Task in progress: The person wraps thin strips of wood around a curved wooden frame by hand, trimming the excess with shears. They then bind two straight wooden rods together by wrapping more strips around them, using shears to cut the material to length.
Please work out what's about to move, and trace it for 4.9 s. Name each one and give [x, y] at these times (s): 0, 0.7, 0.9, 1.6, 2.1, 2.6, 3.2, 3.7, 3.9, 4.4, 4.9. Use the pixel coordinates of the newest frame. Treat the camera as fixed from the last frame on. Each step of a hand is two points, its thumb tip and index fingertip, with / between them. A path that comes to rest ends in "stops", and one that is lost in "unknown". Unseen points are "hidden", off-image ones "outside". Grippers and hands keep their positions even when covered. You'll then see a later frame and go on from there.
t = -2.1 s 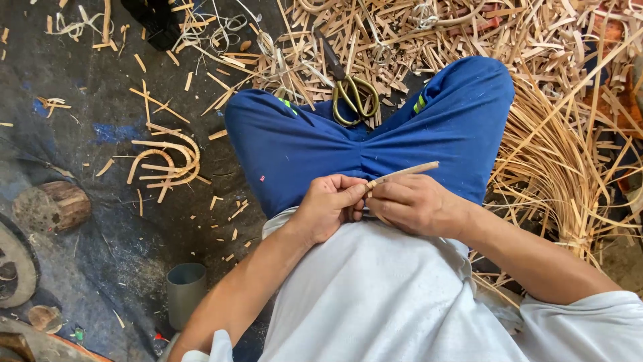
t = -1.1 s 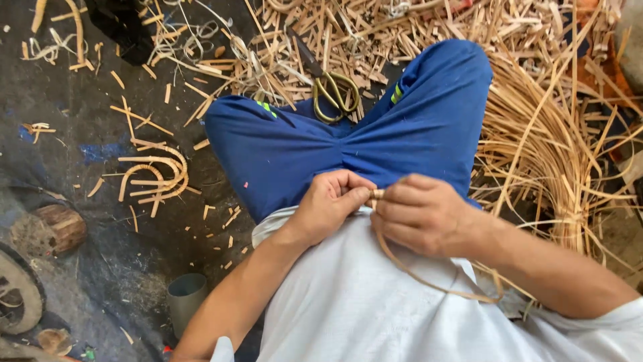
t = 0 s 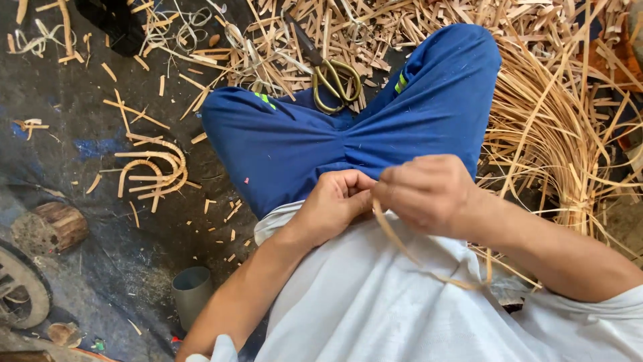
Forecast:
curved wooden frame: [375, 196] [390, 202] [389, 200] [381, 186] [384, 188] [383, 184] [387, 187] [389, 189] [390, 181] [371, 162] [371, 162]
long thin wooden strip: [422, 269] [461, 199] [456, 187] [374, 201] [434, 201] [472, 183] [483, 162] [463, 129] [455, 118] [464, 155] [410, 170]
left hand: [377, 194]/[382, 194] [377, 205]/[375, 201] [376, 201]/[382, 194] [373, 183]/[380, 185] [383, 188]/[384, 188] [368, 188]/[369, 190] [367, 191]/[369, 189] [375, 186]/[374, 181] [377, 174]/[382, 165] [352, 159]/[357, 164] [352, 162]/[359, 165]
right hand: [390, 204]/[378, 190] [376, 183]/[388, 202] [375, 188]/[384, 202] [391, 219]/[376, 213] [378, 184]/[373, 175] [377, 172]/[377, 168] [374, 158]/[374, 160] [366, 172]/[375, 188] [364, 168]/[372, 186] [521, 103]/[535, 105] [465, 189]/[464, 166]

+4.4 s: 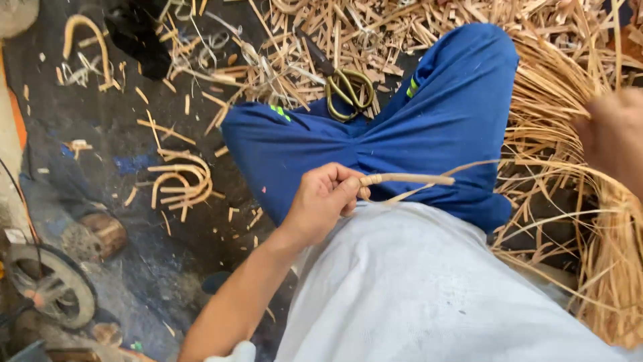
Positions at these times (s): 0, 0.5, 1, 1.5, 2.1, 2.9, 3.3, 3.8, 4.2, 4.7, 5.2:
curved wooden frame: [376, 179] [376, 178] [382, 205] [396, 212] [398, 191] [394, 194] [399, 212] [412, 201] [409, 190] [406, 185] [409, 189]
long thin wooden strip: [477, 164] [419, 183] [398, 220] [447, 151] [390, 135] [337, 149] [425, 253] [464, 253] [433, 194] [513, 191] [550, 196]
left hand: [356, 177]/[362, 181] [357, 180]/[364, 182] [380, 201]/[382, 207] [375, 217]/[383, 210] [376, 195]/[381, 189] [382, 194]/[388, 195] [391, 220]/[394, 217] [388, 208]/[394, 197] [388, 196]/[397, 191] stops
right hand: [536, 107]/[554, 107] [478, 202]/[476, 176] [390, 208]/[375, 200] [377, 190]/[377, 193] [412, 176]/[393, 194] [413, 230]/[394, 219] [393, 196]/[396, 195] [393, 181]/[394, 189] [471, 255]/[442, 231] [565, 187]/[566, 163] [592, 181]/[592, 158]

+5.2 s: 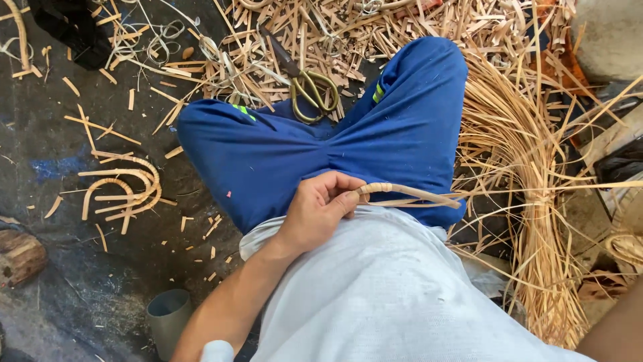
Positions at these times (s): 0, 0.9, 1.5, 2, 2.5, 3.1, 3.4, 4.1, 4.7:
curved wooden frame: [378, 187] [371, 182] [373, 196] [387, 206] [386, 196] [377, 182] [324, 206] [366, 174] [369, 209]
long thin wooden strip: [492, 192] [473, 219] [433, 273] [415, 231] [428, 236] [425, 223] [392, 209] [424, 245] [452, 245]
left hand: [356, 195]/[364, 188] [351, 191]/[357, 185] [368, 196]/[371, 192] [374, 213]/[370, 207] [366, 202]/[372, 195] [354, 188]/[360, 182] [306, 231]/[309, 218] [347, 193]/[349, 184] [371, 220]/[372, 217]
right hand: [523, 178]/[522, 159] [496, 211]/[491, 195] [388, 223]/[372, 210] [369, 182]/[376, 196] [438, 181]/[438, 157] [468, 227]/[459, 219] [434, 216]/[421, 201] [413, 214]/[387, 193] [384, 216]/[376, 203]

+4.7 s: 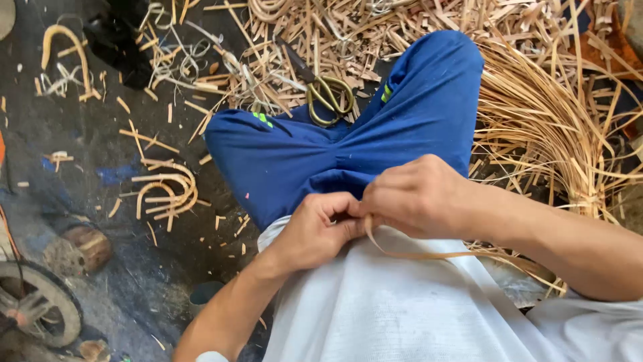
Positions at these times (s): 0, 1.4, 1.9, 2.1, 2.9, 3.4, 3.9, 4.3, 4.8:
curved wooden frame: [364, 215] [351, 167] [335, 171] [311, 142] [345, 105] [342, 114] [377, 150] [375, 155] [389, 153]
long thin wooden strip: [442, 255] [338, 149] [364, 124] [385, 155] [465, 215] [465, 189] [430, 214] [370, 180] [416, 228]
left hand: [370, 225]/[371, 222] [330, 178]/[332, 178] [309, 188]/[308, 181] [271, 174]/[261, 176] [322, 123]/[318, 120] [327, 141]/[325, 136] [348, 167]/[351, 159] [352, 166]/[354, 162] [373, 159]/[369, 149]
right hand: [374, 224]/[366, 210] [445, 152]/[432, 146] [350, 195]/[346, 182] [423, 125]/[434, 129] [636, 314]/outside [563, 249]/[556, 242] [514, 201]/[509, 176] [388, 200]/[376, 185] [382, 192]/[378, 181]

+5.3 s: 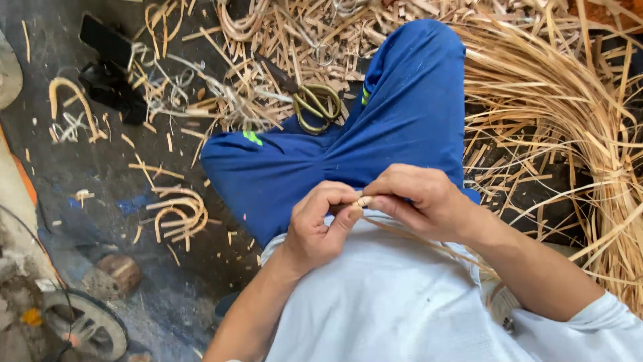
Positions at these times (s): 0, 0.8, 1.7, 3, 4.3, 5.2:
curved wooden frame: [365, 201] [351, 195] [355, 200] [373, 200] [375, 199] [386, 207]
long thin wooden strip: [422, 241] [372, 225] [357, 205] [464, 237] [377, 91] [358, 116]
left hand: [358, 207]/[353, 197] [342, 202]/[344, 195] [345, 206]/[346, 194] [358, 200]/[366, 193] [367, 201]/[377, 192] [366, 209]/[366, 200]
right hand: [373, 203]/[366, 193] [356, 199]/[352, 185] [360, 206]/[359, 193] [385, 207]/[376, 191] [358, 186]/[369, 178] [353, 177]/[365, 190]

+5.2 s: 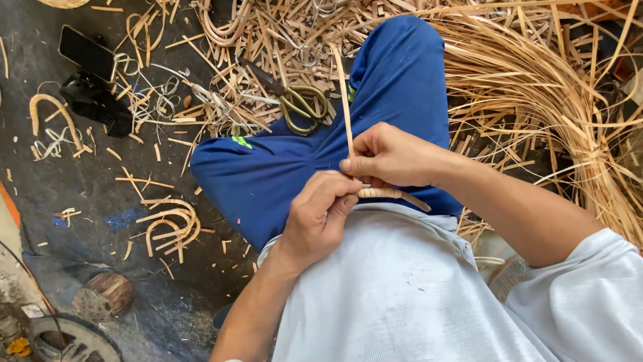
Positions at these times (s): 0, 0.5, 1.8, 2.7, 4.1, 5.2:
curved wooden frame: [376, 192] [357, 158] [388, 204] [369, 153] [372, 163] [390, 198]
long thin wooden strip: [345, 106] [323, 145] [455, 180] [407, 180] [437, 272] [458, 171]
left hand: [356, 194]/[355, 184] [329, 174]/[336, 169] [369, 211]/[364, 201] [342, 170]/[352, 159] [352, 178]/[359, 165] [370, 206]/[363, 194]
right hand: [342, 165]/[355, 178] [351, 216]/[343, 181] [367, 184]/[373, 184] [527, 113]/[514, 121] [373, 209]/[368, 200] [365, 181]/[370, 184]

